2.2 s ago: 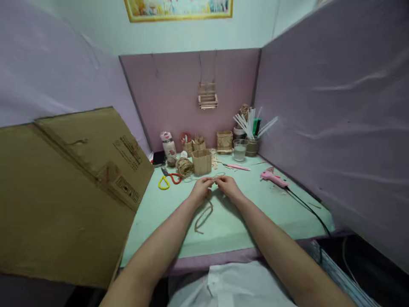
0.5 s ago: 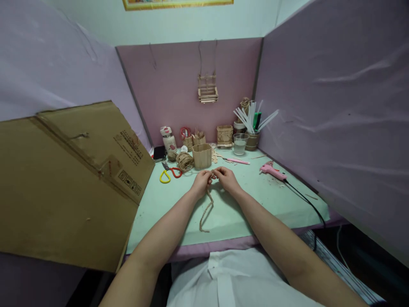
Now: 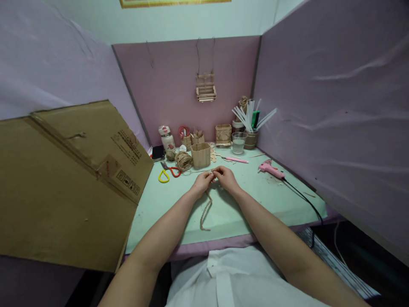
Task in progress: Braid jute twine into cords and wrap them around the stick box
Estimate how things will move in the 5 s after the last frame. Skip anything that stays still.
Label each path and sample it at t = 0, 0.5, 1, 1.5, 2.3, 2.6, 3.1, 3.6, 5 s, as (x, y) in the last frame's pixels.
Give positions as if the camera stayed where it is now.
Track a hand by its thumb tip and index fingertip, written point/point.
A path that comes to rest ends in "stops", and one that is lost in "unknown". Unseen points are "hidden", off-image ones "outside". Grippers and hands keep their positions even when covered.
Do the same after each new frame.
left hand: (216, 173)/(215, 177) (219, 179)/(218, 183) (221, 177)/(220, 182) (213, 173)/(215, 173) (222, 179)/(224, 181) (216, 175)/(220, 176) (212, 172)/(215, 174) stops
right hand: (214, 172)/(214, 173) (222, 169)/(221, 171) (224, 167)/(223, 168) (220, 165)/(219, 168) (228, 162)/(228, 167) (224, 165)/(225, 166) (215, 172)/(212, 172) stops

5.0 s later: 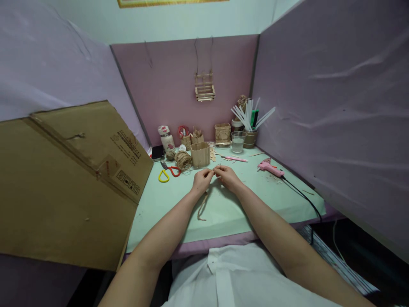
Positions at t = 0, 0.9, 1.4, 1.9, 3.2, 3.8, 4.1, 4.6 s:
left hand: (214, 171)/(215, 176) (212, 171)/(211, 172) (214, 171)/(213, 171) (214, 171)/(212, 170) (212, 170)/(210, 174) (214, 173)/(215, 178) (214, 174)/(215, 178) (219, 177)/(221, 182)
right hand: (213, 169)/(213, 172) (214, 170)/(211, 173) (215, 170)/(214, 171) (213, 169)/(212, 172) (212, 171)/(211, 173) (213, 169)/(214, 172) (213, 170)/(214, 173) (221, 167)/(221, 169)

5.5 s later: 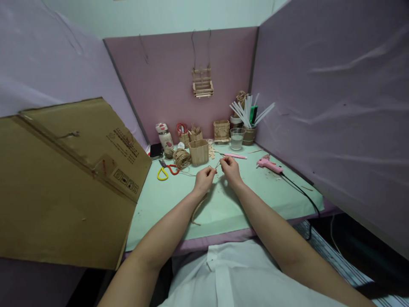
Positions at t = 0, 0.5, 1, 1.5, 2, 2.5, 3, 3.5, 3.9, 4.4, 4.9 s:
left hand: (215, 169)/(217, 174) (215, 169)/(217, 172) (214, 171)/(217, 174) (219, 174)/(222, 177) (209, 168)/(213, 169) (210, 169)/(213, 171) (213, 171)/(217, 172) (214, 171)/(216, 172) (214, 170)/(212, 170) stops
right hand: (220, 159)/(222, 162) (216, 159)/(214, 165) (213, 166)/(214, 166) (222, 158)/(225, 163) (218, 168)/(213, 164) (213, 167)/(213, 168) (214, 165)/(216, 167) stops

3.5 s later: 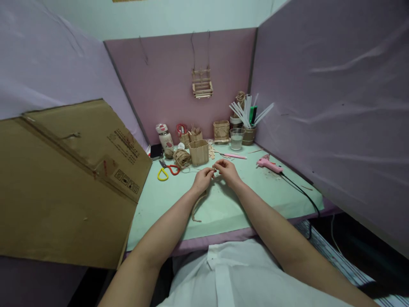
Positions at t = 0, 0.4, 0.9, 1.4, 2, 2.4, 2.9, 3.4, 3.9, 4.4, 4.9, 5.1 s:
left hand: (214, 171)/(216, 172) (214, 170)/(212, 171) (213, 169)/(212, 170) (212, 167)/(211, 168) (212, 167)/(211, 167) (211, 167)/(210, 169) (214, 170)/(209, 168) (215, 172)/(215, 176) (220, 174)/(221, 180) (218, 171)/(221, 173) (205, 164)/(206, 164) (200, 162)/(201, 161)
right hand: (214, 164)/(215, 165) (213, 167)/(214, 167) (212, 165)/(213, 167) (212, 166)/(214, 165) (212, 166)/(210, 167) (211, 167)/(211, 170) (211, 167)/(211, 169) (214, 166)/(215, 169) (222, 162)/(223, 165) (220, 158)/(222, 162) (208, 169)/(212, 171) (202, 182)/(206, 178)

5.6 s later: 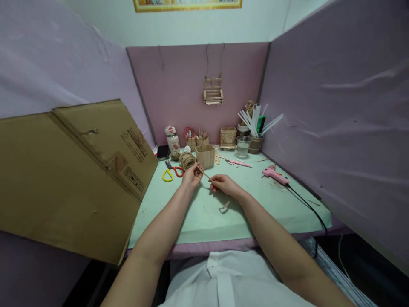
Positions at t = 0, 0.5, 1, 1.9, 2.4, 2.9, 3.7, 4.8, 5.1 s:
braided jute cord: (213, 183) (204, 171) (207, 165) (207, 143) (205, 146) (202, 150) (198, 157) (206, 188) (209, 194)
left hand: (197, 164)/(198, 163) (176, 162)/(177, 161) (177, 161)/(178, 159) (183, 145)/(180, 144) unknown
right hand: (210, 183)/(210, 183) (222, 175)/(224, 181) (234, 159)/(234, 170) (229, 141)/(231, 143) (220, 144)/(222, 143) (218, 152)/(222, 153) (209, 156)/(213, 158) (213, 183)/(217, 186) (216, 165)/(216, 167)

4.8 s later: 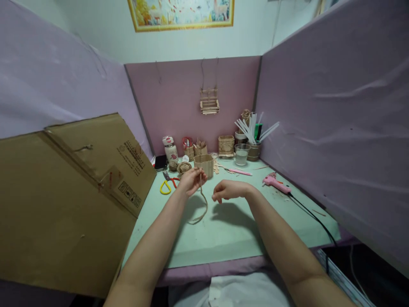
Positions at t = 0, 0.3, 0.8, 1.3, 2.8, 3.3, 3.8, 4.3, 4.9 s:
braided jute cord: (206, 202) (209, 208) (208, 208) (210, 208) (215, 212) (215, 211) (217, 214) (214, 210) (212, 212)
left hand: (203, 168)/(200, 169) (214, 183)/(211, 182) (207, 182)/(209, 181) (210, 182)/(210, 182) (212, 183)/(212, 182) (215, 185)/(216, 185) (218, 186)/(218, 187) (211, 183)/(212, 183) (211, 186)/(213, 187)
right hand: (213, 197)/(217, 200) (215, 176)/(215, 178) (219, 182)/(211, 178) (212, 183)/(209, 184) (217, 174)/(215, 180) (215, 177)/(217, 181) (223, 173)/(223, 180) (211, 183)/(211, 184) (215, 183)/(214, 184)

